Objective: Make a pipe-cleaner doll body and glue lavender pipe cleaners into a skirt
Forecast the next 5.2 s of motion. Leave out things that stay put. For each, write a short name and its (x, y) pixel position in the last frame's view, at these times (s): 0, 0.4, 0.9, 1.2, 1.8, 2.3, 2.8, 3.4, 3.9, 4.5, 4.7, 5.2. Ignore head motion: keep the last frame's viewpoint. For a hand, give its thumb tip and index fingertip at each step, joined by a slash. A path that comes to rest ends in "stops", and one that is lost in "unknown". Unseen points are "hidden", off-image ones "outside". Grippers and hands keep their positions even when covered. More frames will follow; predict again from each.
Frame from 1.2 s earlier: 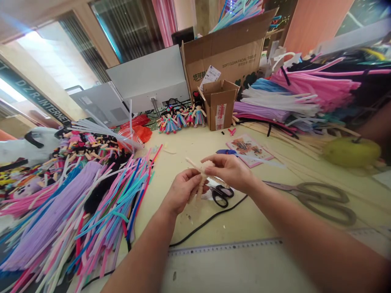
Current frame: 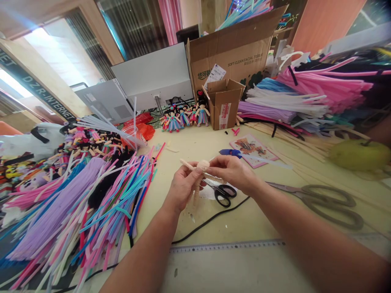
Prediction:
right hand: (203, 170)/(208, 170) (201, 171)/(205, 174) (202, 171)/(204, 174) (201, 171)/(202, 175) (201, 171)/(205, 174) (202, 171)/(202, 175) (202, 171)/(204, 172) (203, 173)/(206, 173) (203, 170)/(204, 171) (203, 167)/(202, 167) (203, 166)/(201, 165) (205, 164)/(201, 161)

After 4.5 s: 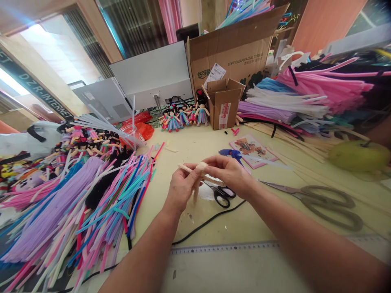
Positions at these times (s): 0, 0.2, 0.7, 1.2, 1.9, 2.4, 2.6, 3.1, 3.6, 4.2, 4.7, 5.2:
beige pipe-cleaner doll body: (200, 174) (200, 176) (201, 175) (199, 174) (196, 170) (203, 178) (205, 178) (205, 175) (204, 175) (201, 174) (203, 175) (193, 169)
left hand: (202, 166)/(200, 168) (198, 165)/(199, 167) (206, 173)/(202, 166) (206, 171)/(203, 173) (200, 167)/(198, 171) (213, 181)/(211, 180) (213, 179)/(211, 179) (210, 175)/(207, 177) (210, 176)/(208, 178) (209, 176)/(205, 173) (211, 177)/(206, 175) (198, 167)/(194, 167)
right hand: (202, 167)/(201, 168) (202, 167)/(201, 166) (205, 165)/(201, 161) (207, 164)/(199, 157) (210, 160)/(212, 168) (206, 173)/(203, 175) (207, 170)/(203, 167) (208, 172)/(202, 167) (208, 174)/(203, 169) (206, 167)/(201, 160) (209, 162)/(203, 161) (207, 161)/(203, 161)

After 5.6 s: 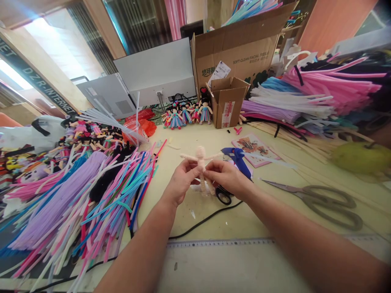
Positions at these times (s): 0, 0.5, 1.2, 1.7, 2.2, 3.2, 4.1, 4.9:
left hand: (205, 166)/(201, 166) (210, 176)/(210, 172) (204, 168)/(201, 174) (206, 167)/(204, 171) (201, 165)/(199, 170) (201, 164)/(199, 166) (206, 167)/(204, 171) (204, 165)/(199, 166)
right hand: (201, 172)/(206, 175) (204, 168)/(208, 172) (202, 173)/(203, 165) (201, 181)/(203, 173) (200, 176)/(206, 176) (206, 164)/(209, 169) (205, 166)/(211, 169) (201, 168)/(205, 167)

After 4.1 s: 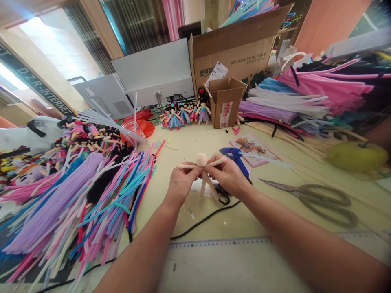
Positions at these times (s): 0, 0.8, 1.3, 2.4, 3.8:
left hand: (205, 167)/(202, 171) (202, 165)/(197, 166) (193, 167)/(189, 157) (160, 155)/(162, 155) (216, 74)/(216, 72)

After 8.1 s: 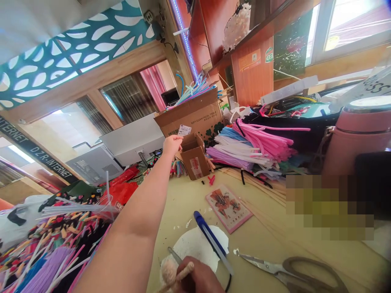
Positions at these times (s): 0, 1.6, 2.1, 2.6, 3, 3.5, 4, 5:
beige pipe-cleaner doll body: (173, 281) (159, 232) (157, 231) (156, 231) (159, 229) (156, 229) (146, 240) (135, 281)
left hand: (182, 141)/(181, 138) (155, 224)/(162, 228) (155, 222)/(161, 227) (154, 221)/(160, 223) (154, 222)/(161, 227) (158, 227)/(160, 220) (148, 244)/(155, 235) (136, 280)/(148, 279)
right hand: (172, 288)/(179, 285) (182, 140)/(183, 141) (182, 139)/(185, 139) (186, 144)/(189, 142) (186, 140)/(189, 142) (176, 137)/(173, 125) unknown

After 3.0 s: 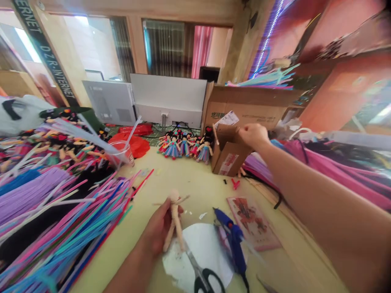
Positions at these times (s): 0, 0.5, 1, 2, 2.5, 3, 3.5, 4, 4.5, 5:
beige pipe-cleaner doll body: (175, 208) (176, 208) (186, 228) (154, 263) (149, 248) (146, 248) (150, 259) (156, 262) (147, 248) (155, 246)
left hand: (171, 198)/(177, 207) (180, 208)/(181, 200) (195, 238)/(194, 225) (162, 267)/(166, 265) (157, 245)/(159, 245) (150, 252)/(152, 247) (152, 269)/(160, 253) (159, 278)/(166, 263) (149, 253)/(152, 244) (160, 259)/(159, 249)
right hand: (238, 131)/(239, 135) (263, 124)/(263, 107) unknown

